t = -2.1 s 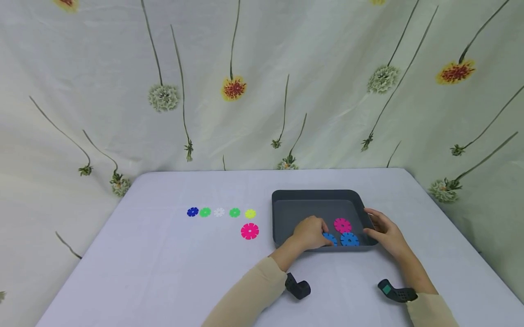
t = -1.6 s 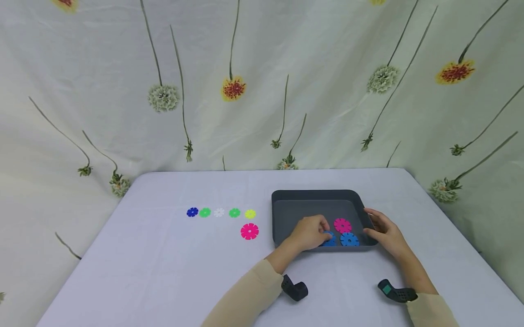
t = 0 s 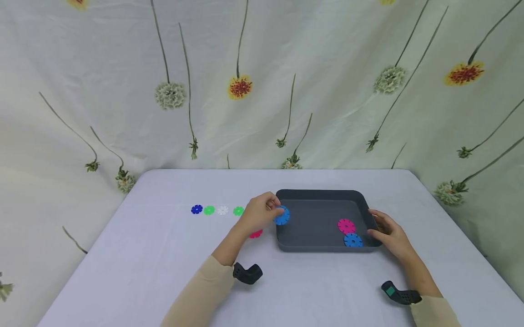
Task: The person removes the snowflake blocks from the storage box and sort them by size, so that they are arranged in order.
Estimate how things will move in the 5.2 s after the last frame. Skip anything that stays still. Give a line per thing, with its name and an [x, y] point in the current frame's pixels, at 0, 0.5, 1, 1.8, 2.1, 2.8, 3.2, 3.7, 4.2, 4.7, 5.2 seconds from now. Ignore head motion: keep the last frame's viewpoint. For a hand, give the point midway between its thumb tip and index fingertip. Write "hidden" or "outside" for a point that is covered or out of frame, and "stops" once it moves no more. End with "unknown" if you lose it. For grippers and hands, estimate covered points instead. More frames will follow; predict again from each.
large blue snowflake block: [281, 215] [266, 216] [249, 220] [236, 228] stops
left hand: [271, 208] [256, 210] [239, 213] [226, 221] [223, 222] [224, 223] [223, 222] [226, 217] [242, 212] [264, 208] [291, 212]

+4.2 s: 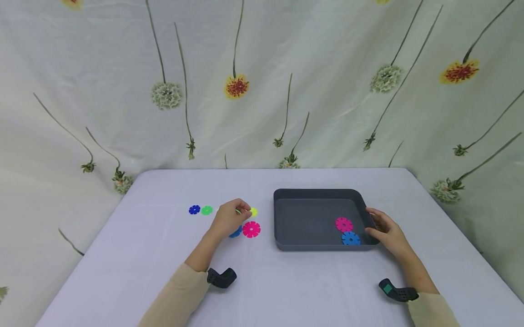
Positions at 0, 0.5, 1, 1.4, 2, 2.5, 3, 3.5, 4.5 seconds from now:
left hand: [240, 212] [262, 208] [288, 212] [305, 210] [322, 211] [336, 215] [339, 218] [336, 220] [330, 218]

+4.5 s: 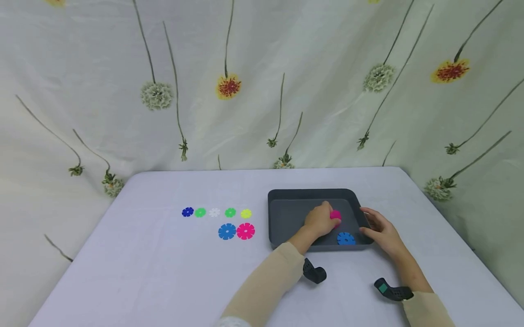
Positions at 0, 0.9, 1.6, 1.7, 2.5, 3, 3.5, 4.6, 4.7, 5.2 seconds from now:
large pink snowflake block: [334, 218] [318, 217] [302, 214] [299, 215] [281, 215] [268, 216] [249, 220] [216, 225] [214, 225] [205, 229]
left hand: [325, 218] [309, 216] [293, 214] [290, 213] [272, 214] [259, 217] [241, 220] [208, 223] [205, 223] [197, 227]

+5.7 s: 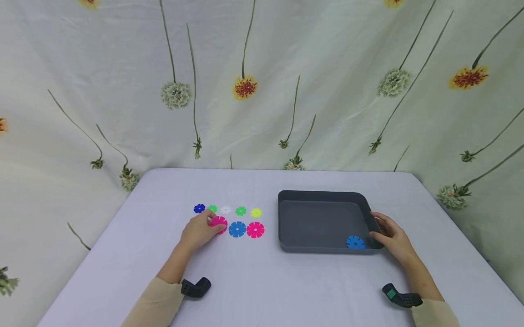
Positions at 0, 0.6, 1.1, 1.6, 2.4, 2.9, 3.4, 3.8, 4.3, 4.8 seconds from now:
left hand: [210, 223] [209, 223] [210, 223] [212, 219] [242, 212] [259, 210] [279, 211] [293, 215] [314, 223] [330, 228]

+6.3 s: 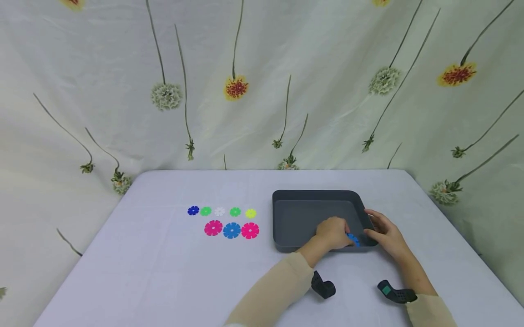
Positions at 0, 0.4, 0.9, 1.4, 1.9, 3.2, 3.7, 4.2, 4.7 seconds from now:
large blue snowflake block: [352, 239] [352, 239] [342, 233] [327, 227] [317, 227] [273, 222] [260, 225] [231, 228] [211, 229]
left hand: [340, 239] [341, 236] [332, 226] [316, 221] [306, 220] [262, 216] [250, 219] [220, 221] [200, 223]

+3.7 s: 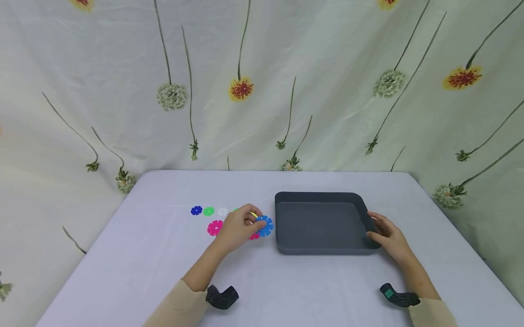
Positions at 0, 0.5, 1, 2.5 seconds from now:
large blue snowflake block: [264, 225] [234, 228] [214, 229] [198, 227]
left hand: [253, 220] [223, 221] [203, 222] [185, 224]

